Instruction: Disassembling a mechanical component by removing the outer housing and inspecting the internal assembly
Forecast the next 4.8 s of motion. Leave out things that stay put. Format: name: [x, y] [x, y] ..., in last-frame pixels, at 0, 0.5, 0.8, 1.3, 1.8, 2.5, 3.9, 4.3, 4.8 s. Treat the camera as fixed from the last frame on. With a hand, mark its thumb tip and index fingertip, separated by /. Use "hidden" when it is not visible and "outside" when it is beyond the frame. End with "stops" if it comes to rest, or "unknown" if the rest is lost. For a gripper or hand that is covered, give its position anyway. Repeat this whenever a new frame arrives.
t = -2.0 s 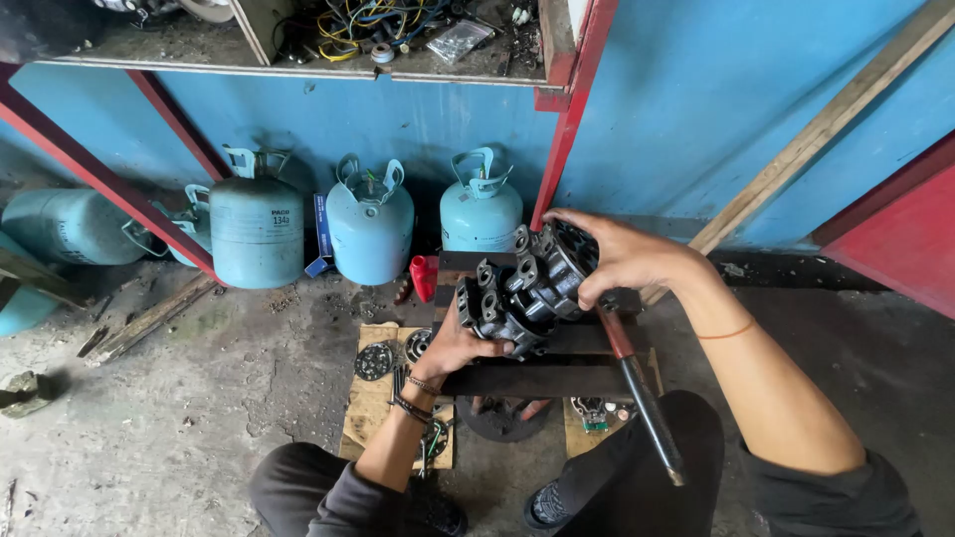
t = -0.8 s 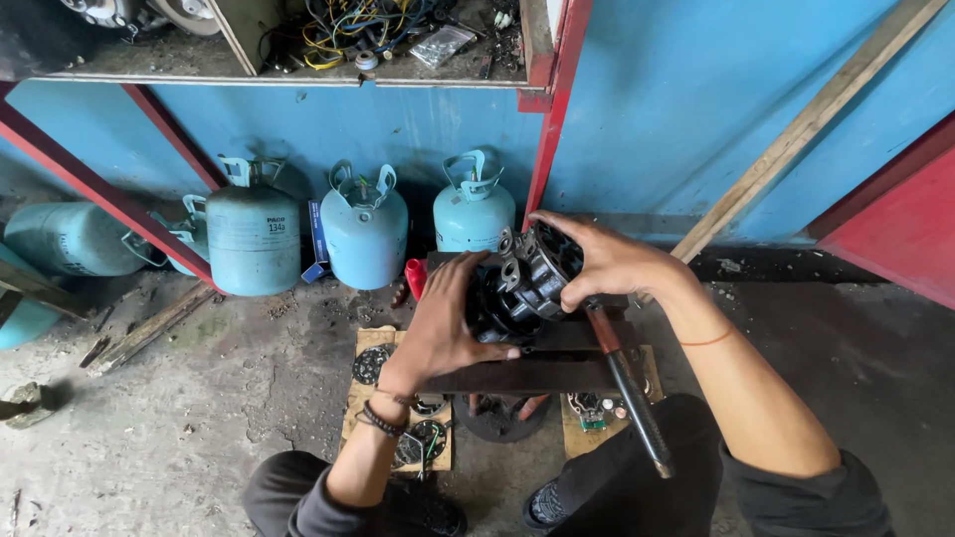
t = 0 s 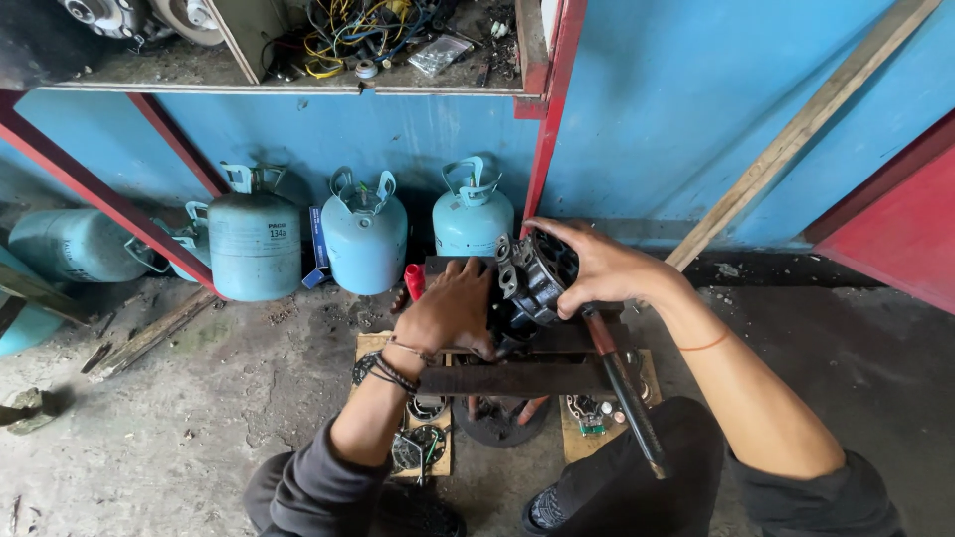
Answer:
black metal compressor housing with cylinder bores: [537, 276] [540, 268] [542, 260] [529, 255] [503, 271] [471, 287] [479, 284] stops
compressor body with piston assembly: [500, 318] [497, 308] [501, 301] [510, 300] [503, 313] [478, 329] stops
left hand: [494, 362]/[489, 278] [485, 335]/[487, 270] [490, 328]/[494, 255] [504, 323]/[504, 263] [492, 344]/[491, 286] [466, 349]/[464, 295] [487, 348]/[475, 280] stops
right hand: [555, 328]/[527, 229] [555, 317]/[521, 222] [557, 310]/[526, 211] [554, 299]/[518, 202] [514, 314]/[481, 226] [475, 327]/[453, 241] [506, 337]/[468, 231] [502, 328]/[469, 240] [504, 330]/[470, 245]

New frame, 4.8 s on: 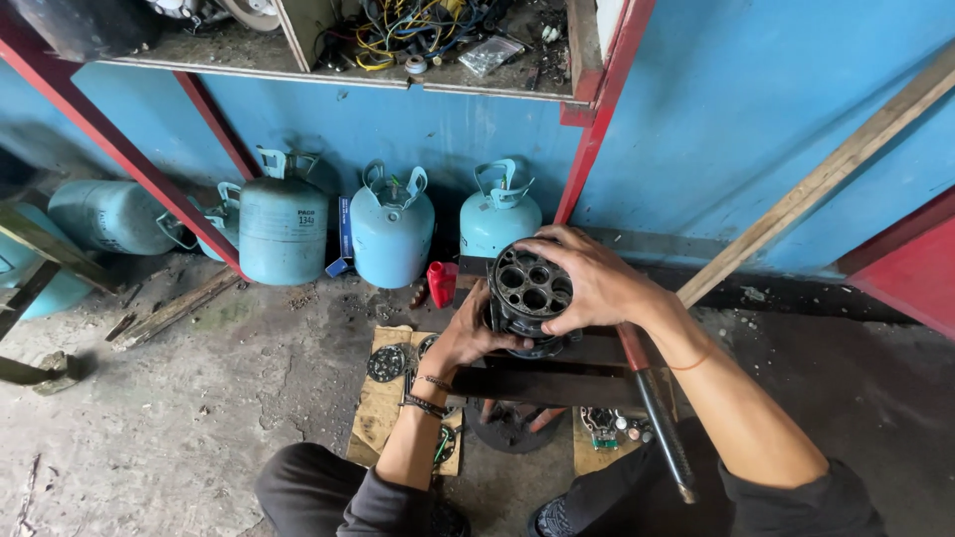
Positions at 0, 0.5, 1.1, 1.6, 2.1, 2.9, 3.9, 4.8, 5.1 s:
black metal compressor housing with cylinder bores: [531, 286] [544, 254] [564, 245] [606, 233] [629, 258] [624, 289] [639, 314] [622, 338] [659, 378]
compressor body with piston assembly: [525, 331] [532, 321] [533, 318] stops
left hand: [533, 351]/[520, 287] [533, 352]/[519, 293] [532, 352]/[514, 286] [529, 351]/[513, 279] [531, 351]/[513, 277] [530, 351]/[510, 268] [516, 338]/[482, 259] [580, 401]/[514, 316] [603, 450]/[572, 407]
right hand: [549, 336]/[519, 247] [553, 304]/[523, 204] [570, 297]/[552, 196] [618, 276]/[602, 177] [690, 254]/[645, 232] [685, 283]/[646, 273] [693, 307]/[674, 312] [678, 338]/[634, 312] [705, 387]/[665, 354]

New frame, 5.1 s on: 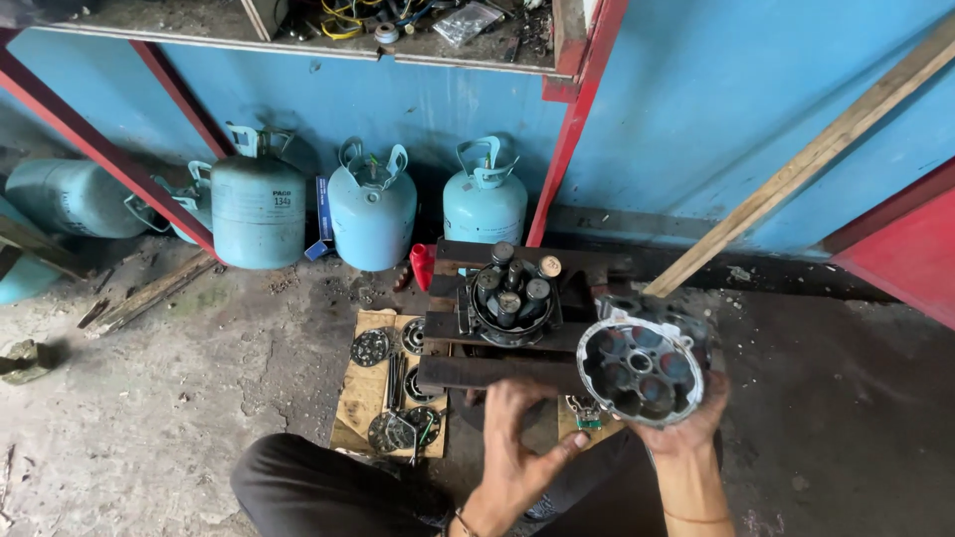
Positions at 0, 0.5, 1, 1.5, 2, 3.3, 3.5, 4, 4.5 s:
black metal compressor housing with cylinder bores: [643, 362] [631, 396] [612, 377] [602, 387] [537, 412] [534, 410] [541, 410] [561, 412] [586, 410]
left hand: [586, 438]/[555, 395] [603, 437]/[573, 435] [587, 417]/[559, 418] [579, 385]/[556, 345] [506, 404]/[493, 375] [493, 399]/[509, 392] [508, 407]/[502, 360] [529, 416]/[530, 373] [554, 404]/[546, 366]
right hand: [690, 371]/[650, 338] [687, 416]/[650, 375] [665, 388]/[623, 356] [656, 374]/[615, 353] [604, 410]/[570, 407] [604, 420]/[591, 397] [610, 417]/[599, 400] [627, 413]/[590, 401] [640, 420]/[620, 384]

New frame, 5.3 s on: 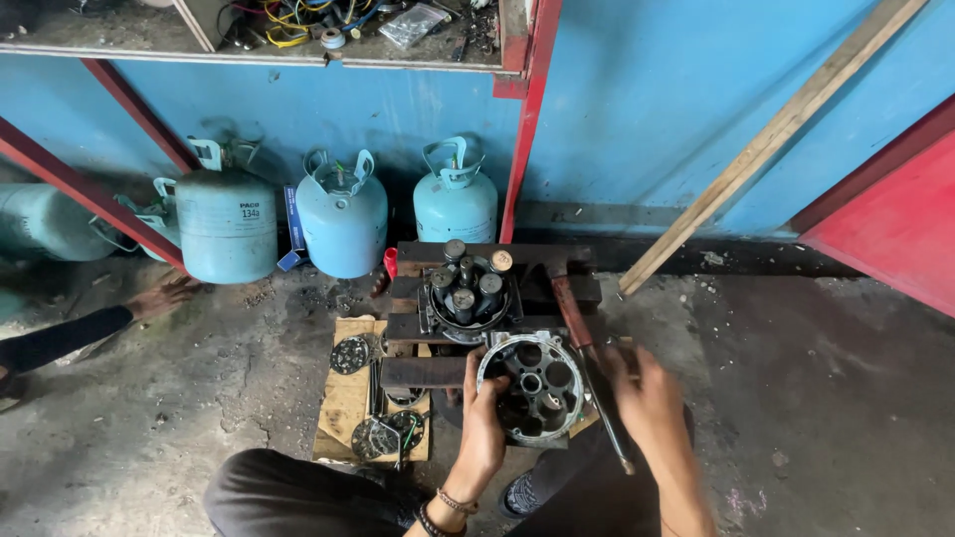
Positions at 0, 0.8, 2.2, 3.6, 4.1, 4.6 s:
black metal compressor housing with cylinder bores: [531, 386] [502, 378] [469, 381] [483, 387] [479, 397] [477, 396]
claw hammer with red and black handle: [586, 355] [590, 332] [662, 316] [546, 444] hidden hidden
left hand: [495, 381]/[516, 375] [473, 380]/[469, 346] [441, 379]/[438, 342] [455, 374]/[433, 344] [445, 390]/[444, 353] [444, 390]/[441, 354]
right hand: [609, 362]/[604, 353] [590, 386]/[609, 384] [649, 370]/[660, 376] [533, 439]/[540, 443] [520, 429]/[526, 435] [520, 405]/[527, 409]

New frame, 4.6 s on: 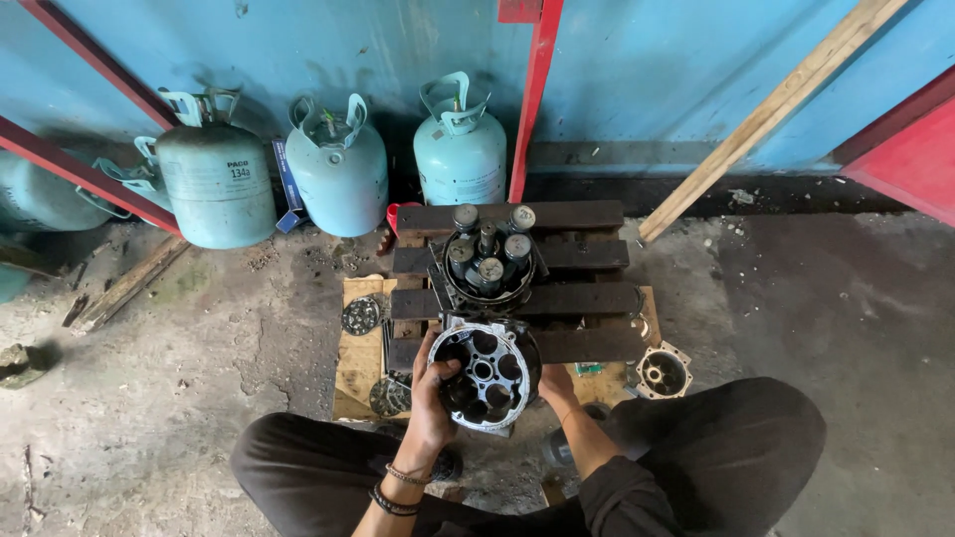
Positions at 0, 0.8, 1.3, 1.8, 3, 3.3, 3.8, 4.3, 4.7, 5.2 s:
black metal compressor housing with cylinder bores: [483, 371] [480, 371] [480, 374] [459, 385] [468, 393] [539, 428] [590, 394] [604, 308] [602, 299] [594, 304]
left hand: [447, 368]/[444, 327] [444, 366]/[445, 323] [443, 369]/[442, 329] [425, 381]/[431, 339] [435, 391]/[434, 350] [511, 410]/[502, 374] [568, 394]/[557, 344] [504, 323]/[429, 269] [495, 314]/[432, 224] [465, 321]/[445, 227]
right hand: [532, 367]/[540, 369] [542, 373]/[545, 379] [538, 379]/[545, 380] [506, 374]/[509, 370] [516, 456]/[514, 453] [589, 474]/[570, 415] [615, 428]/[602, 395] [627, 341]/[615, 321] [622, 321]/[610, 310] [618, 318]/[611, 332]

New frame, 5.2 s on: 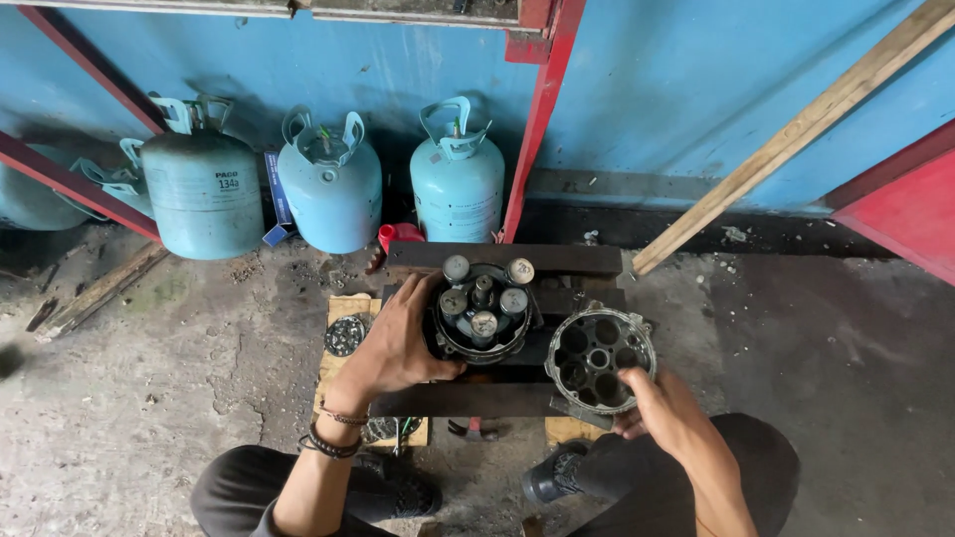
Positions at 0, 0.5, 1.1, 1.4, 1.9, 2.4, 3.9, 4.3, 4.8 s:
left hand: [462, 370]/[446, 268] [448, 374]/[451, 264] [456, 323]/[458, 262] [448, 313]/[455, 272] [450, 313]/[449, 274] [446, 312]/[443, 274] [453, 264]/[459, 248] [461, 257]/[455, 243] [497, 367]/[467, 230]
right hand: [623, 373]/[613, 384] [631, 367]/[627, 404] [632, 368]/[632, 408] [631, 367]/[635, 413] [619, 360]/[656, 383] [535, 352]/[564, 277] [499, 348]/[532, 279] [483, 362]/[530, 279] [487, 378]/[518, 268]

